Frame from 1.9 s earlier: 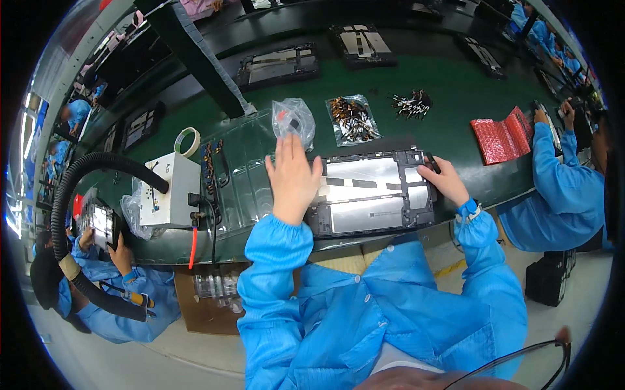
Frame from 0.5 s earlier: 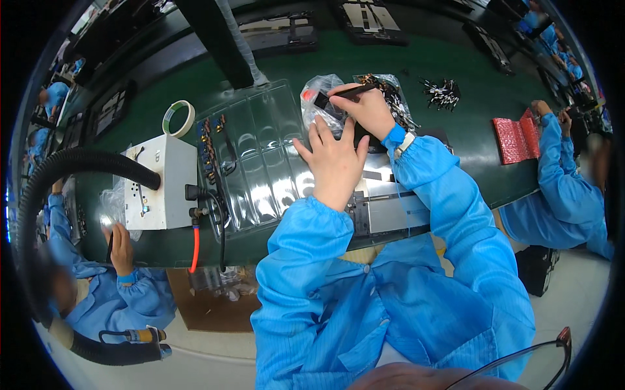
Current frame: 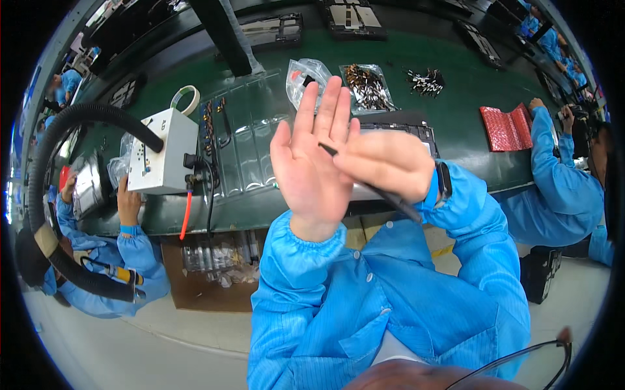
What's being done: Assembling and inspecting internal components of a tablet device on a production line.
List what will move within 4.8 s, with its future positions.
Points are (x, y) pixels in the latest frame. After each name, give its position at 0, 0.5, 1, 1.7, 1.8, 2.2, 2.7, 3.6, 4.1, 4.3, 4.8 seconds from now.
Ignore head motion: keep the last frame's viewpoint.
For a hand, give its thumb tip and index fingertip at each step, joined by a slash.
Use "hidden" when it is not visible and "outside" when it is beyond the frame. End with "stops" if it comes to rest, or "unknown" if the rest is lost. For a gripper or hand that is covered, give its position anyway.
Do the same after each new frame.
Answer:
open tablet assembly: (386, 146) (386, 146) (386, 146) (381, 170) (380, 171) (376, 166) (376, 165) (376, 170) (379, 161) (373, 172) (376, 164)
black tweezers: (371, 183) (367, 247) (173, 281) (420, 115) (411, 125) (408, 132) (410, 130) (408, 129) (478, 146) (448, 184) (448, 187)
left hand: (281, 121)/(316, 81) (259, 184)/(278, 128) (173, 305)/(161, 284) (360, 141)/(357, 127) (362, 137)/(360, 123) (366, 143)/(373, 121) (364, 146)/(372, 127) (358, 139)/(362, 126) (337, 171)/(340, 150) (329, 222)/(307, 194) (340, 212)/(319, 196)
right hand: (360, 181)/(344, 164) (354, 240)/(335, 234) (173, 300)/(172, 297) (401, 123)/(397, 113) (395, 132)/(391, 123) (393, 137)/(389, 126) (394, 138)/(389, 126) (392, 137)/(387, 127) (458, 142)/(455, 138) (434, 207)/(443, 155) (439, 199)/(443, 170)

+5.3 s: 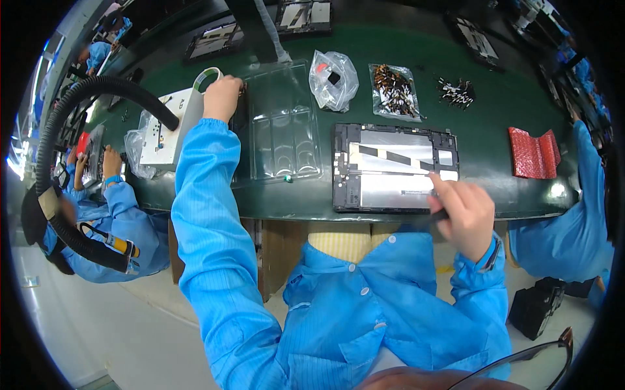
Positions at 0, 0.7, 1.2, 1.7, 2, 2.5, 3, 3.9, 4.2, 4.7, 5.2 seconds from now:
black tweezers: (439, 214) (427, 250) (417, 216) (389, 196) (382, 220) (350, 243) (372, 253) (406, 226) (423, 233) (403, 236) (434, 244)
thin black flex cable: hidden (244, 82) (244, 94) (356, 184) (356, 184) (347, 183) (333, 210) (370, 211) (377, 206) (362, 198) (396, 213)
left hand: (235, 86)/(239, 85) (238, 87)/(241, 85) (243, 115)/(242, 105) (360, 221)/(359, 206) (349, 202)/(350, 189) (339, 208)/(342, 200) (199, 264)/(195, 260) (350, 202)/(346, 192) (372, 206)/(366, 200) (356, 197)/(355, 188) (276, 179)/(278, 172)
right hand: (436, 198)/(438, 176) (425, 230)/(426, 211) (388, 219)/(377, 206) (359, 201)/(349, 198) (360, 217)/(354, 195) (351, 224)/(348, 207) (352, 237)/(343, 223) (379, 221)/(373, 202) (383, 219)/(382, 205) (365, 214)/(366, 200) (398, 221)/(399, 208)

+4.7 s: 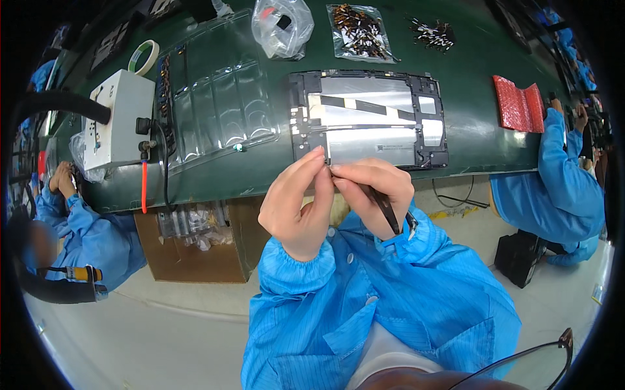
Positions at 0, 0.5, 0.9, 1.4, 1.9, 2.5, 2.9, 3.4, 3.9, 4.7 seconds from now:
black tweezers: (385, 209) (424, 217) (492, 180) (383, 115) (388, 128) (444, 110) (452, 99) (453, 101) (436, 102) (432, 103)
thin black flex cable: (328, 166) (370, 181) (460, 163) (368, 76) (370, 73) (399, 85) (398, 85) (403, 81) (405, 82) (386, 86)
left hand: (321, 165)/(318, 155) (226, 155)/(226, 146) (244, 150)/(245, 136) (351, 86)/(361, 57) (342, 85)/(366, 44) (340, 92)/(373, 72) (342, 98)/(363, 85) (339, 96)/(364, 86) (359, 99)/(363, 99) (375, 203)/(397, 190)
right hand: (335, 184)/(334, 168) (377, 189)/(377, 175) (465, 139)/(468, 129) (390, 95)/(378, 75) (387, 107)/(378, 89) (433, 106)/(433, 88) (429, 93)/(430, 82) (430, 93)/(431, 80) (426, 105)/(427, 81) (427, 97)/(412, 62)

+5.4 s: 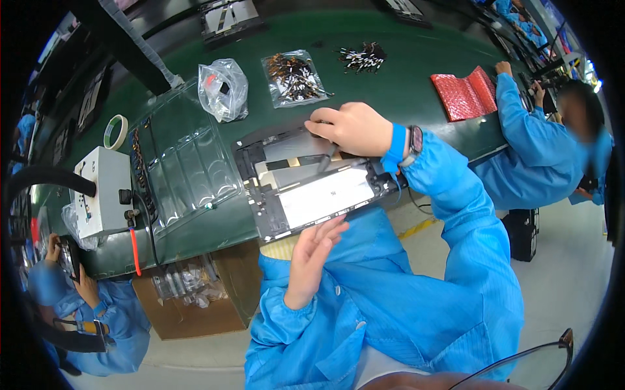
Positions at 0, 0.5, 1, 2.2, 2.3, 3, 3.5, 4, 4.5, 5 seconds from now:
open tablet assembly: (317, 180) (406, 108) (380, 134) (297, 163) (293, 161) (382, 67) (270, 10) (212, 29) stops
open tablet assembly: (406, 10) (406, 10) (406, 10) (406, 10) (406, 10) (406, 10) (406, 10) (406, 10) outside outside
black tweezers: (327, 159) hidden hidden (366, 153) (355, 155) (475, 96) hidden hidden hidden hidden
left hand: (329, 238)/(331, 213) (373, 181)/(373, 137) (375, 198)/(409, 169) (295, 215)/(289, 201) (307, 210)/(300, 196) (295, 162)/(294, 119) (345, 145)/(355, 135) (346, 146)/(353, 140) (370, 148)/(383, 146) (340, 138)/(346, 132)
right hand: (335, 142)/(314, 123) (354, 81)/(344, 46) (358, 97)/(347, 55) (366, 152)/(373, 147) (356, 164)/(365, 150) (451, 92)/(444, 79) outside/(318, 5) (314, 7)/(319, 9) (394, 12)/(397, 15) (356, 2)/(360, 8)

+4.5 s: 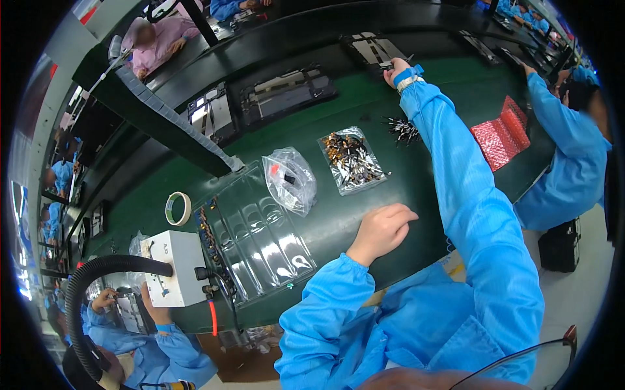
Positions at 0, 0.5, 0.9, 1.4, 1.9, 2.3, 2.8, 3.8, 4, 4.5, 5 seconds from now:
open tablet assembly: (376, 53) (336, 69) (349, 145) (402, 233) (367, 238) (362, 247) stops
black tweezers: hidden hidden (428, 171) (444, 245) (415, 252) (371, 193) (287, 179) (291, 179) (292, 176) (308, 206) (363, 305)
left hand: (402, 222)/(413, 218) (376, 220)/(380, 213) (366, 173)/(326, 166) (353, 238)/(330, 206) (360, 288)/(353, 265) (299, 211)/(277, 197) (314, 213)/(295, 196) (311, 215)/(295, 199) (311, 215)/(292, 200) (240, 235)/(254, 208) (279, 273)/(287, 238)
right hand: (384, 62)/(388, 64) (350, 69)/(356, 74) (408, 171)/(399, 160) (437, 231)/(428, 226) (409, 256)/(394, 262) (347, 197)/(331, 206) (279, 193)/(274, 184) (282, 193)/(279, 186) (282, 189)/(279, 183) (292, 221)/(280, 211) (361, 304)/(339, 303)

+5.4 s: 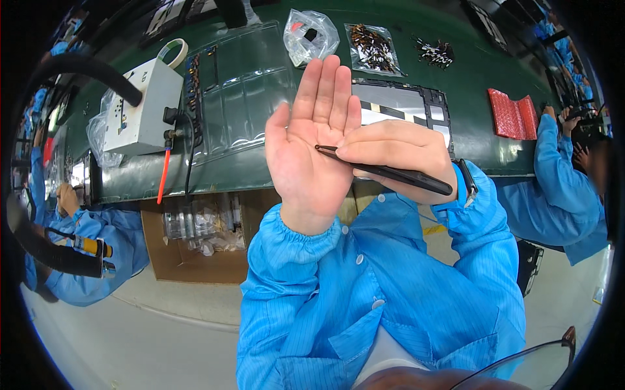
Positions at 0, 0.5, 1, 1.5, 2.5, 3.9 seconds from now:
open tablet assembly: (395, 119) (395, 119) (395, 119) (384, 140) stops
black tweezers: (386, 171) (178, 224) (213, 255) (427, 75) (423, 89) (423, 86)
left hand: (281, 105)/(311, 60) (163, 252)/(151, 227) (159, 246)/(148, 217) (375, 96)/(371, 85) (367, 92)/(375, 84) (369, 98)/(381, 89)
right hand: (362, 173)/(346, 152) (172, 226)/(168, 229) (197, 260)/(176, 250) (411, 83)/(403, 73) (405, 96)/(398, 85) (406, 93)/(399, 84)

